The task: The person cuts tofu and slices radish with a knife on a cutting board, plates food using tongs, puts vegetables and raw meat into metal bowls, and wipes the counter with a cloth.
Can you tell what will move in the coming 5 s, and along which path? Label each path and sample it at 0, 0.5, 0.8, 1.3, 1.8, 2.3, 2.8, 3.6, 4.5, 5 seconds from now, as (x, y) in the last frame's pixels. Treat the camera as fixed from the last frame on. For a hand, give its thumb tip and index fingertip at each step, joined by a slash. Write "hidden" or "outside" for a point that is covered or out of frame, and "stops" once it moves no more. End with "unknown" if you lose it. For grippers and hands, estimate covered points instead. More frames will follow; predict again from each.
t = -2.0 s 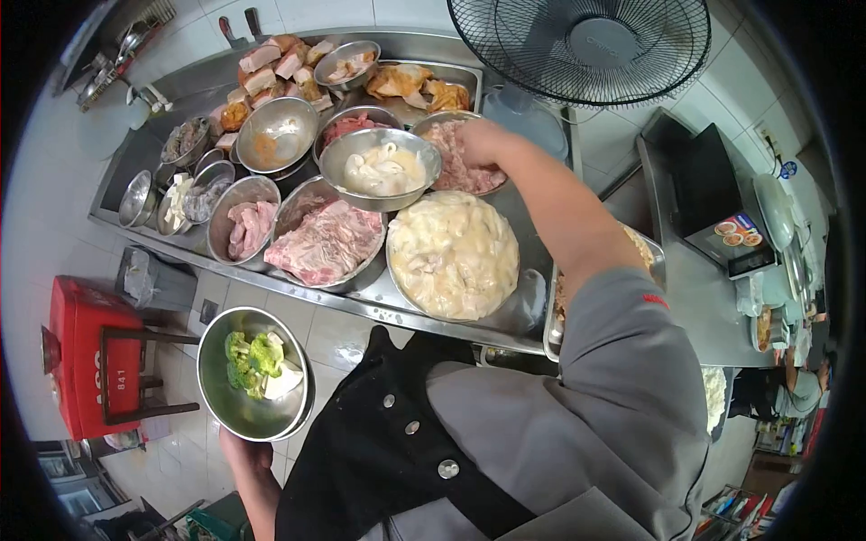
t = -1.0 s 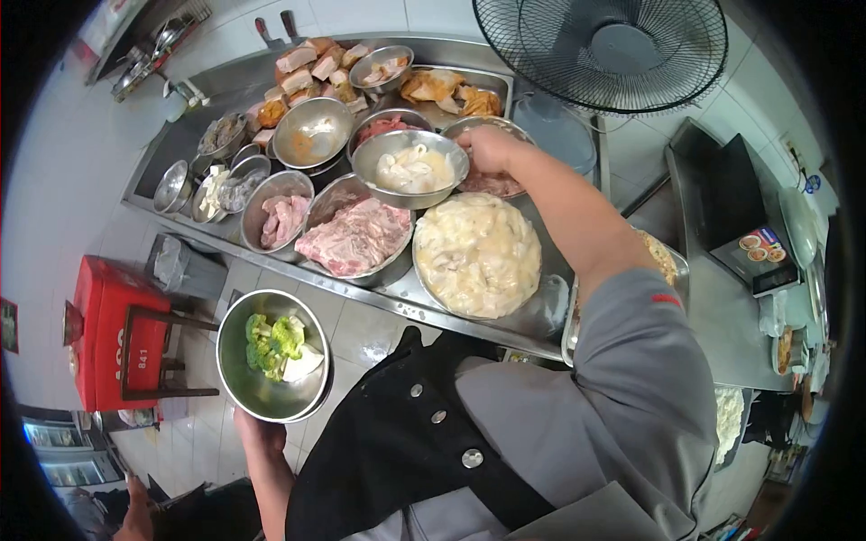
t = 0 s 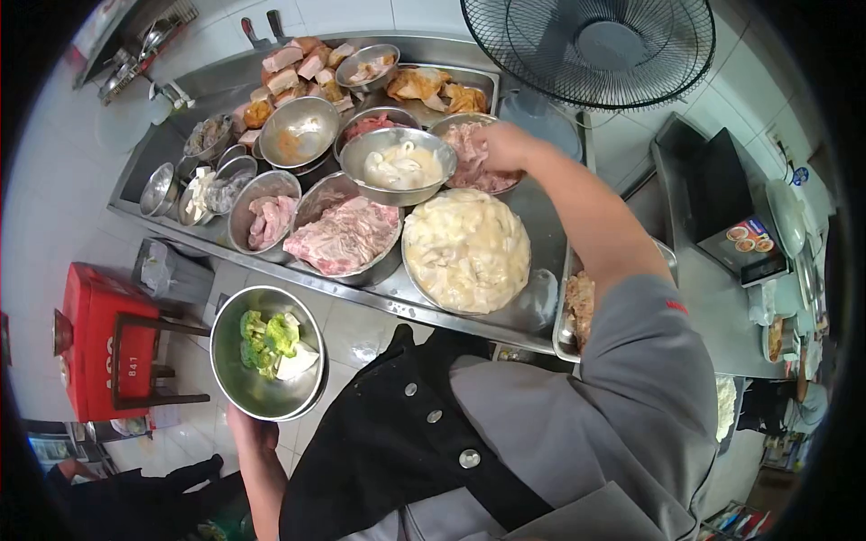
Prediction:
steel bowl with broccoli and tofu: (267, 352) (307, 307) (326, 289) (325, 291) (260, 339) (242, 357) (228, 355) (237, 330) (233, 324) (215, 325)
steel bowl with lettuce: (273, 357) (306, 335) (331, 317) (330, 301) (283, 334) (249, 359) (236, 357) hidden (237, 330) (254, 348)
handful of raw meat slices: (470, 143) (486, 102) (361, 149) (309, 310) (252, 339) (246, 365) (233, 359) (236, 333) (232, 326) (214, 329)
left hand: (239, 379)/(250, 368) (254, 333)/(273, 327) (264, 315)/(289, 313) (267, 316)/(285, 312) (217, 367)/(228, 358) (220, 387)/(230, 376) (209, 386)/(218, 371) (210, 361)/(223, 354) (207, 352)/(220, 346) (197, 359)/(205, 347)
right hand: (486, 165)/(476, 149) (497, 110)/(491, 95) (357, 162)/(345, 141) (315, 274)/(308, 265) (475, 130)/(474, 123) (463, 136)/(462, 131) (468, 126)/(468, 120) (442, 72)/(442, 71) (195, 220)/(192, 219) (299, 98)/(302, 99)

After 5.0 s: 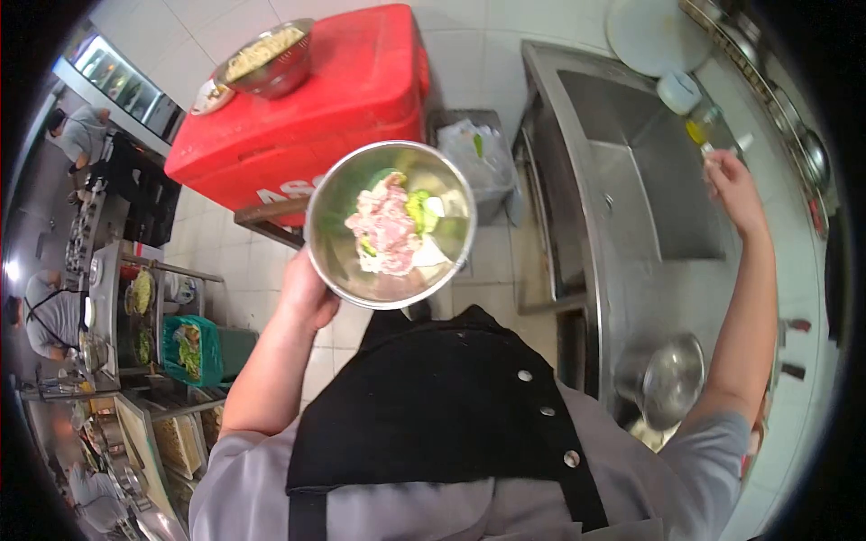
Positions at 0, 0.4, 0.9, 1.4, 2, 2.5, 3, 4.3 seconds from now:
steel bowl with broccoli and tofu: (390, 225) (383, 310) (429, 212) (446, 182) (445, 177) (437, 172) (398, 161) (437, 130)
steel bowl with lettuce: (393, 289) (387, 316) (418, 249) (446, 190) (444, 185) (435, 183) (406, 174) hidden
handful of raw meat slices: (384, 227) (376, 312) (420, 214) (445, 187) (442, 183) (436, 180) (396, 165) (433, 132)
faucet handle: (708, 150) (708, 150) (708, 150) (708, 150) (708, 150) (708, 150) (708, 150) (696, 185)
left hand: (328, 228)/(352, 227) (336, 279)/(360, 273) (380, 223)/(397, 226) (400, 184)/(422, 187) (392, 181)/(416, 188) (386, 185)/(412, 191) (373, 172)/(384, 172) (397, 128)/(410, 136)
right hand: (707, 158)/(703, 160) (703, 332)/(695, 328) (712, 254)/(700, 252) (694, 232)/(687, 237) (667, 218)/(662, 222) (648, 196)/(646, 200) (722, 255)/(721, 256) (715, 220)/(708, 217)

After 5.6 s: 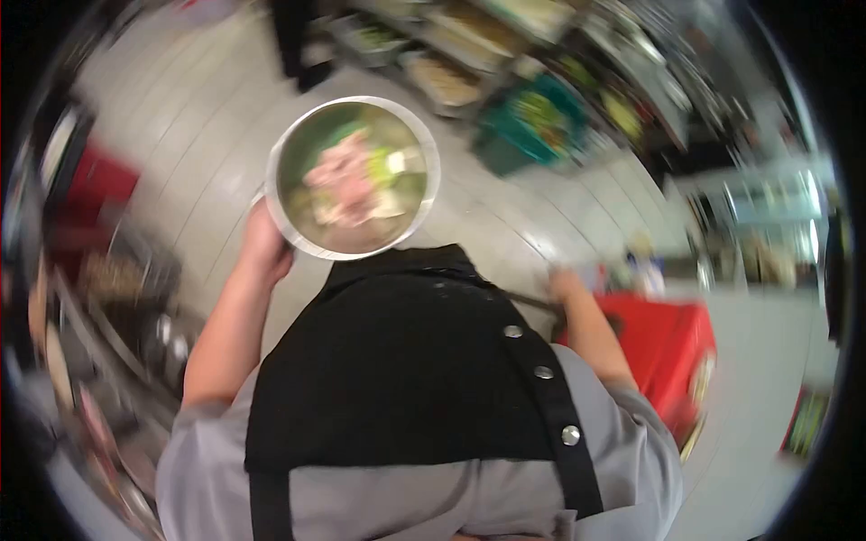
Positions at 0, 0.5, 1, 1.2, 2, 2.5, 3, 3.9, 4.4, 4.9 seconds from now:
steel bowl with broccoli and tofu: (353, 177) (207, 169) (138, 161) (121, 127) (98, 60) (121, 10) hidden hidden hidden hidden
steel bowl with lettuce: hidden (209, 170) (141, 107) (125, 91) (100, 62) (90, 55) hidden hidden hidden hidden
handful of raw meat slices: (345, 179) (204, 174) (137, 166) (120, 132) (98, 61) (120, 12) hidden hidden hidden hidden
left hand: (281, 181)/(302, 177) (167, 203)/(183, 191) (115, 192)/(125, 183) (96, 157)/(107, 150) (80, 79)/(87, 76) unknown
right hand: (540, 250)/(541, 255) (511, 177)/(518, 184) (232, 69)/(238, 68) (246, 55)/(252, 53) (103, 36)/(108, 34) unknown

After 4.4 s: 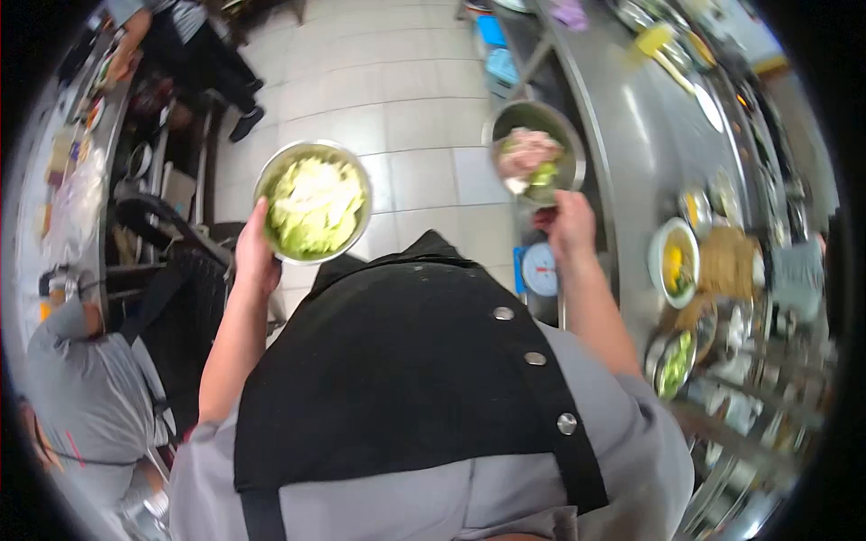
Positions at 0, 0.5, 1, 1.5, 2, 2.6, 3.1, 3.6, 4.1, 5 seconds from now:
steel bowl with broccoli and tofu: (534, 153) (594, 103) (657, 113) (683, 105) stops
steel bowl with lettuce: (313, 202) (388, 55) (571, 50) (626, 54) stops
handful of raw meat slices: (526, 151) (589, 101) (654, 112) (682, 105) stops
left hand: (266, 199)/(285, 198) (361, 17)/(371, 31) outside/(558, 12) outside outside stops
right hand: (557, 192)/(551, 194) (607, 105)/(603, 109) (661, 117)/(655, 122) (683, 102)/(677, 105) outside outside outside outside outside (687, 1)/(690, 8)

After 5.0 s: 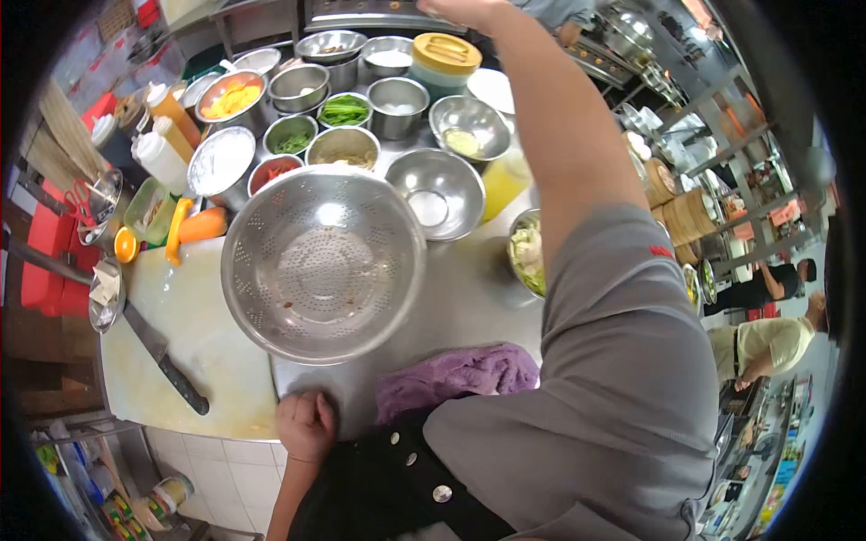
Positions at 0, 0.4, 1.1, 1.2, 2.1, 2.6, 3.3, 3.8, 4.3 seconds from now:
steel bowl with broccoli and tofu: (589, 191) (589, 191) (589, 191) (589, 191) (584, 187) (587, 163) stops
steel bowl with lettuce: (530, 253) (530, 253) (530, 253) (530, 253) (530, 253) (541, 243) (584, 223) stops
handful of raw meat slices: (585, 189) (585, 189) (585, 189) (585, 189) (583, 188) (587, 161) stops
purple cloth: (457, 377) (457, 377) (457, 377) (457, 377) (457, 377) (457, 377) (457, 377) (443, 379) (482, 326)
handful of small pale vegetable pieces: hidden (616, 152) (601, 174) (598, 208) hidden hidden hidden hidden hidden
left hand: (320, 397)/(317, 395) (323, 397)/(322, 401) (324, 394)/(322, 399) (324, 394)/(322, 399) (328, 402)/(323, 407) (326, 414)/(318, 412) (327, 422)/(321, 417) (332, 416)/(328, 415) (334, 407)/(330, 409)
right hand: (423, 9)/(432, 14) (617, 132)/(606, 137) (608, 143)/(605, 149) (608, 141)/(606, 145) (588, 215)/(588, 220) (582, 244)/(572, 246) (586, 263)/(578, 263) (441, 414)/(441, 392) (499, 353)/(494, 333)

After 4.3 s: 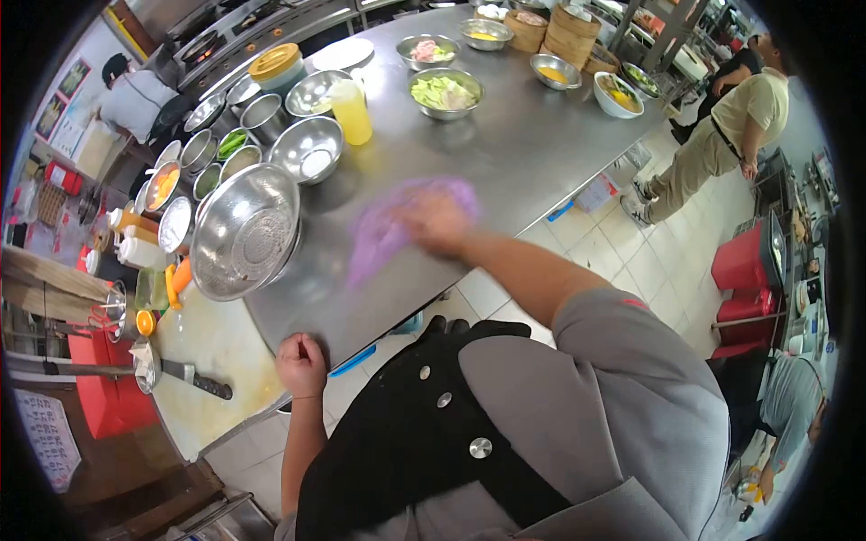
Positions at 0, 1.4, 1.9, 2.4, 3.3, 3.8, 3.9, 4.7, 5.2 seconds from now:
purple cloth: (410, 220) (416, 199) stops

